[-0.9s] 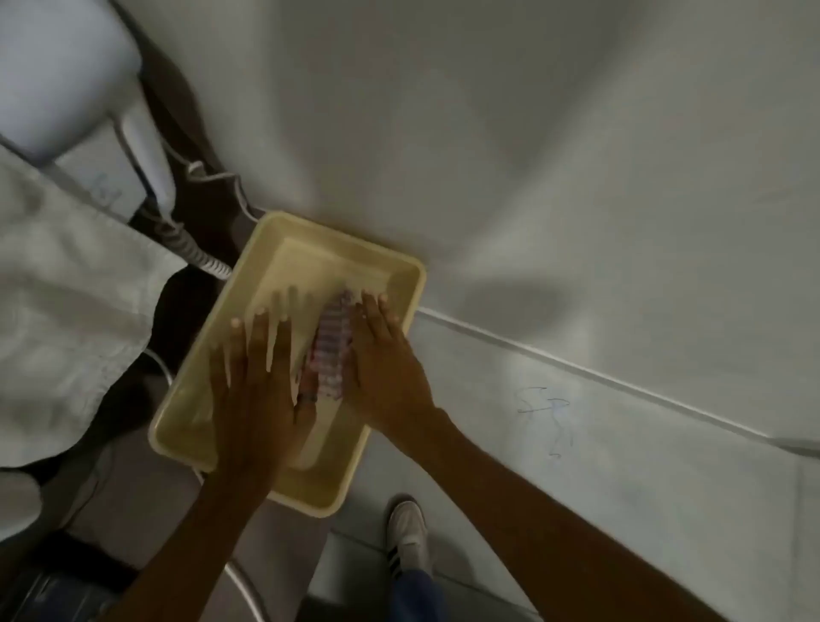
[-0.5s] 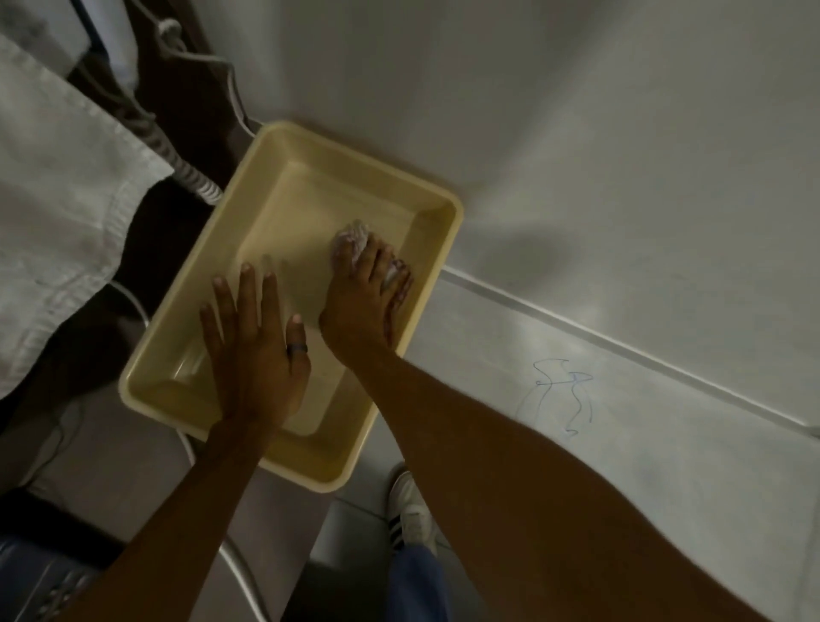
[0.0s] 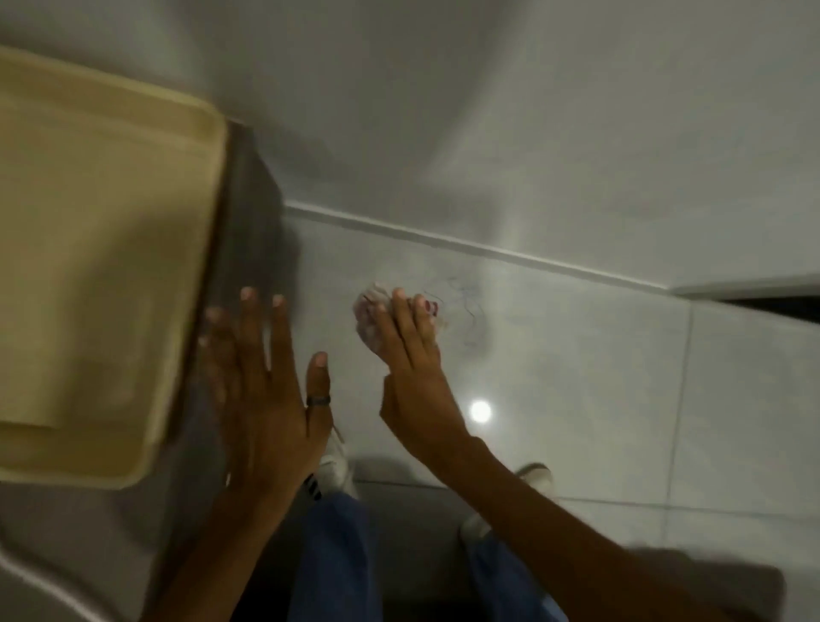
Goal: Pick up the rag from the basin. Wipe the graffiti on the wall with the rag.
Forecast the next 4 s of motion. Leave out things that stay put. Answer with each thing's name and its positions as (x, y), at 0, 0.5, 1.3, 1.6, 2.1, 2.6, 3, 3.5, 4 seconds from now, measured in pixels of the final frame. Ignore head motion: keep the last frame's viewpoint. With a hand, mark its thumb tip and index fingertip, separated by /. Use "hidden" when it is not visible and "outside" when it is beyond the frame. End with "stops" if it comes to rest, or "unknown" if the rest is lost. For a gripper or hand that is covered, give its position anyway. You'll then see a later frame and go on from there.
pink and white checkered rag: (395, 319) (479, 346) (481, 331) (492, 328) (493, 317) (485, 301) (465, 294) (432, 306) (437, 356)
left hand: (315, 351)/(263, 297) (422, 369)/(407, 338) (407, 343)/(399, 316) stops
right hand: (406, 376)/(388, 304) (474, 366)/(484, 334) (461, 336)/(474, 313) (467, 329)/(484, 307) (476, 322)/(480, 298) (464, 302)/(476, 279) (439, 295)/(453, 270) (412, 317)/(419, 290) (420, 374)/(418, 347)

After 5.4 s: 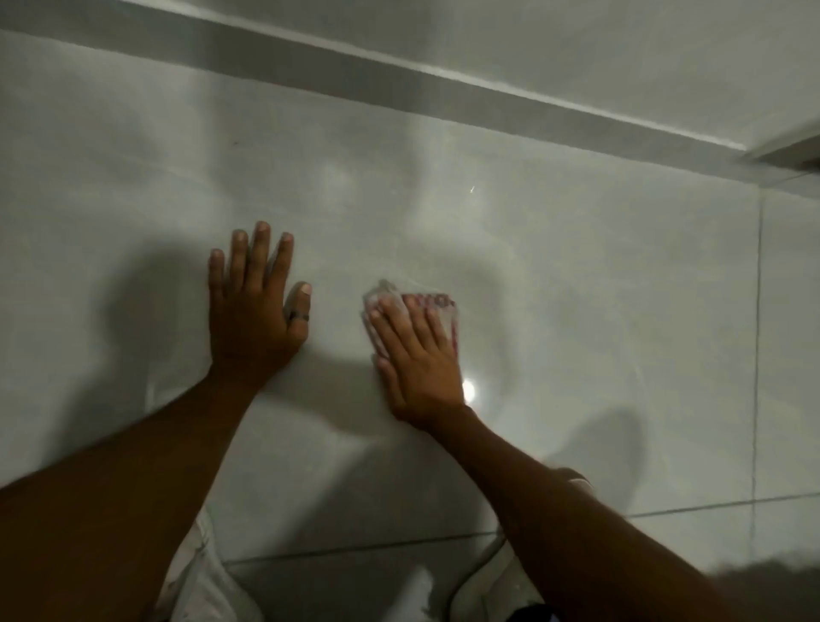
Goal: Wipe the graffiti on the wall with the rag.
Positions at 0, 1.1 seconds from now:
pink and white checkered rag: (413, 323) (341, 241)
left hand: (298, 282)/(277, 226) (288, 285)/(273, 243)
right hand: (380, 353)/(378, 307) (314, 283)/(299, 226)

